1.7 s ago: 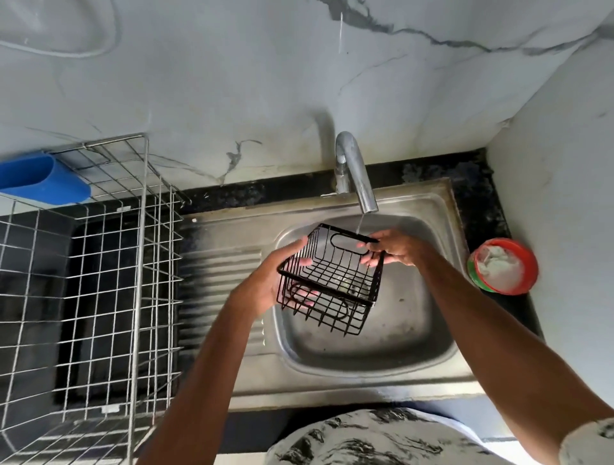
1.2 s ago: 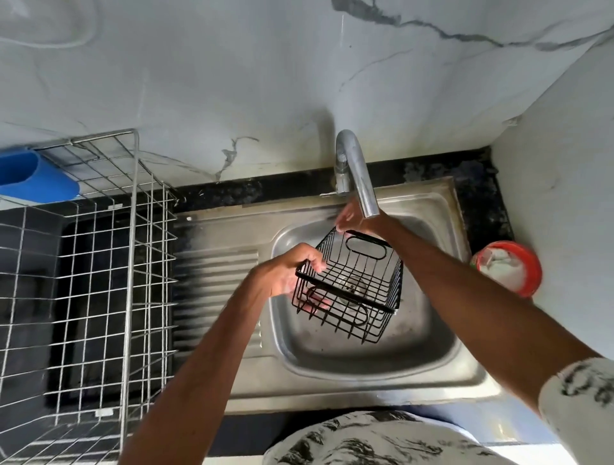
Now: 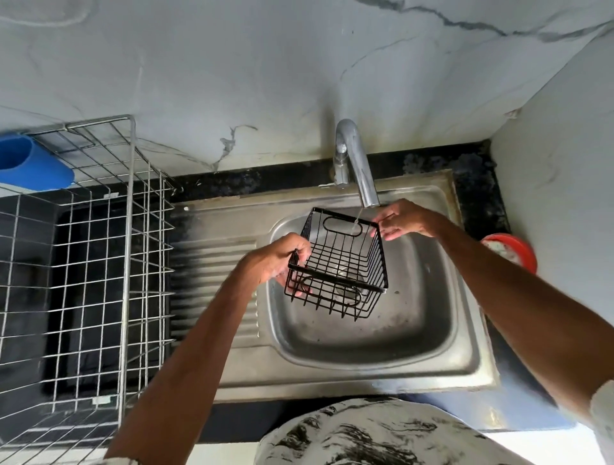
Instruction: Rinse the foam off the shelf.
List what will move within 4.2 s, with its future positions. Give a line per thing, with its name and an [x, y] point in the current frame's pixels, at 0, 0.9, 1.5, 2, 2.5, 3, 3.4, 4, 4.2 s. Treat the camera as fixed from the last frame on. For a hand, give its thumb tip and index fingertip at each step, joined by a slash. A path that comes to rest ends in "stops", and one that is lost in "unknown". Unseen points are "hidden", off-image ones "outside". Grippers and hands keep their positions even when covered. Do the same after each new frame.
black wire shelf basket: [338, 263] [345, 262] [340, 258] [342, 264] [335, 252] [341, 257] [347, 272] [336, 264] [336, 260]
left hand: [305, 259]/[309, 257] [314, 263]/[311, 256] [304, 265]/[307, 254] [316, 265]/[311, 260] [318, 260]/[312, 263] [331, 255]/[310, 252] [328, 227]/[302, 237] [330, 239]/[305, 234] [333, 239]/[303, 232]
right hand: [385, 231]/[379, 228] [362, 242]/[362, 231] [353, 205]/[354, 197] [357, 232]/[357, 232] [374, 219]/[370, 210] [364, 237]/[355, 247] [352, 228]/[347, 236] [364, 237]/[345, 217] [360, 238]/[347, 209]

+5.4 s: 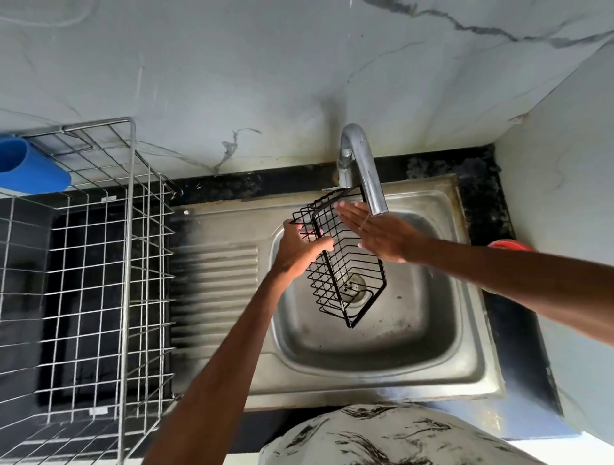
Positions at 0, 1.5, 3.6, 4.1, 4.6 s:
black wire shelf basket: [340, 255] [330, 232] hidden [338, 276] [329, 271]
left hand: [335, 247]/[307, 233] [321, 238]/[293, 225] unknown
right hand: [356, 242]/[340, 209] [338, 206]/[332, 208] [352, 233]/[353, 226] [351, 230]/[361, 229] [373, 239]/[368, 233]

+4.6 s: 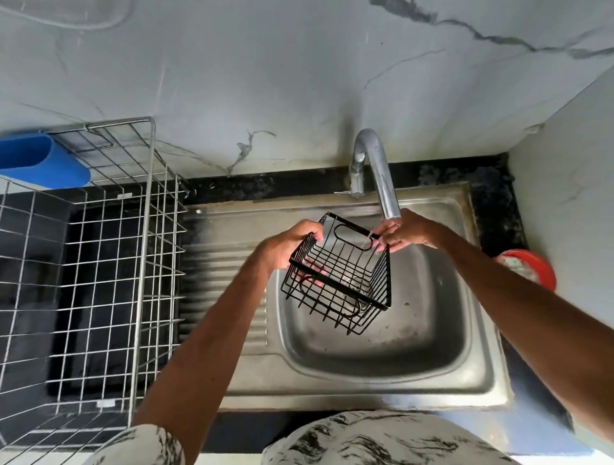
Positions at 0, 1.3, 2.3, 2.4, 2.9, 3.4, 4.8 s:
black wire shelf basket: [339, 274] [352, 276] [347, 269] [350, 267] [354, 267] [363, 273] [330, 234]
left hand: [328, 239]/[326, 241] [342, 236]/[340, 247] [333, 248]/[312, 214] [333, 246]/[310, 215] [343, 244]/[308, 214] [349, 267]/[310, 242] [325, 243]/[290, 224]
right hand: [383, 244]/[377, 238] [348, 209]/[335, 239] [368, 240]/[358, 234] [363, 245]/[353, 231] [368, 266]/[362, 231] [362, 251]/[353, 209] [368, 265]/[360, 231]

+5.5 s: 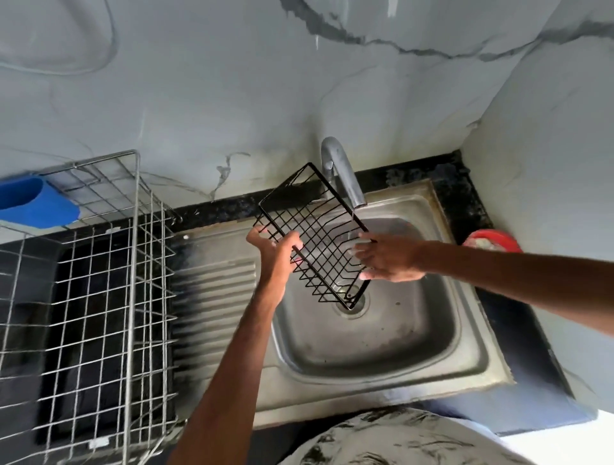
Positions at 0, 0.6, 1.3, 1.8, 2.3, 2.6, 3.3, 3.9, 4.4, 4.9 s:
black wire shelf basket: [314, 236] [332, 248] [341, 263] [362, 256] [368, 243] [353, 244] [358, 246] [355, 234] [353, 239] [345, 252]
left hand: [305, 241]/[271, 229] [301, 254]/[302, 252] [314, 251]/[321, 252] [328, 228]/[337, 238] [335, 225]/[337, 222] [321, 222]/[326, 215] [327, 224]/[332, 216] [325, 217]/[329, 211] [322, 216]/[325, 203] [318, 228]/[314, 227]
right hand: [364, 278]/[363, 269] [353, 269]/[351, 241] [360, 263]/[359, 244] [334, 262]/[332, 230] [338, 233]/[353, 208] [353, 213]/[335, 218] [353, 201]/[328, 212] [338, 227]/[329, 239] [351, 264]/[341, 272] [335, 217]/[339, 226]

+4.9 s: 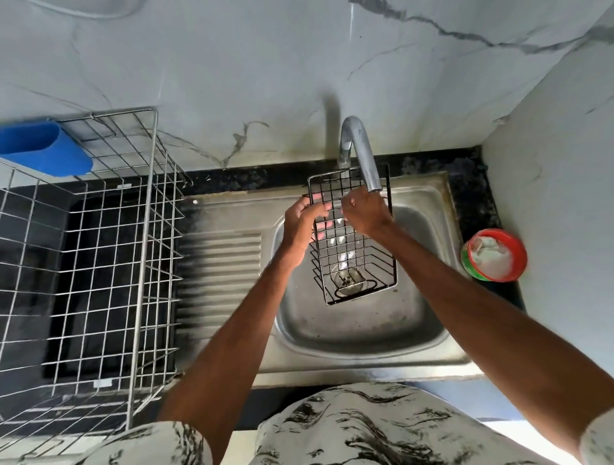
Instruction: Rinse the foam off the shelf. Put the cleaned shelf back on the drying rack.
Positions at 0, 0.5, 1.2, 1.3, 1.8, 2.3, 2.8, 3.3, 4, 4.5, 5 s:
black wire shelf basket: [352, 235] [339, 248] [304, 252] [304, 251] [307, 246] [322, 264] [331, 276] [320, 284] [312, 261] [304, 261] [281, 258]
chrome tap lever: [334, 171] [334, 171] [333, 178] [334, 179] [345, 173] [344, 179] stops
left hand: [329, 208]/[324, 206] [324, 219]/[314, 216] [286, 219]/[265, 224] [285, 219]/[266, 223] [293, 213]/[267, 219] [328, 220]/[307, 236] [330, 236]/[325, 242] [326, 255]/[326, 272] [288, 304]/[273, 229] [288, 307]/[279, 256] [262, 305]/[250, 258]
right hand: [347, 199]/[349, 208] [365, 212]/[354, 202] [350, 172]/[339, 178] [348, 172]/[337, 178] [367, 188]/[347, 186] [335, 244]/[323, 244] [328, 295]/[369, 241] [322, 288]/[374, 251] [325, 263]/[358, 254] [332, 293]/[369, 234] [311, 300]/[342, 235]

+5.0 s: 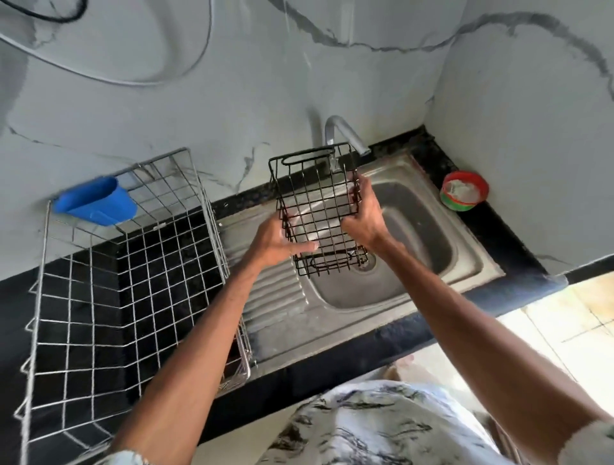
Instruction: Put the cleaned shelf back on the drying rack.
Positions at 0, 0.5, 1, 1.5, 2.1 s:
black wire shelf basket: [319, 211] [300, 188] [208, 189] [89, 263] [145, 301]
left hand: [315, 251]/[293, 225] [293, 222]/[263, 198] [199, 222]/[168, 193] [71, 288]/[67, 264] [133, 308]/[123, 301]
right hand: [351, 228]/[356, 181] [323, 184]/[333, 143] [226, 178]/[250, 140] [86, 248]/[128, 223] [162, 278]/[171, 278]

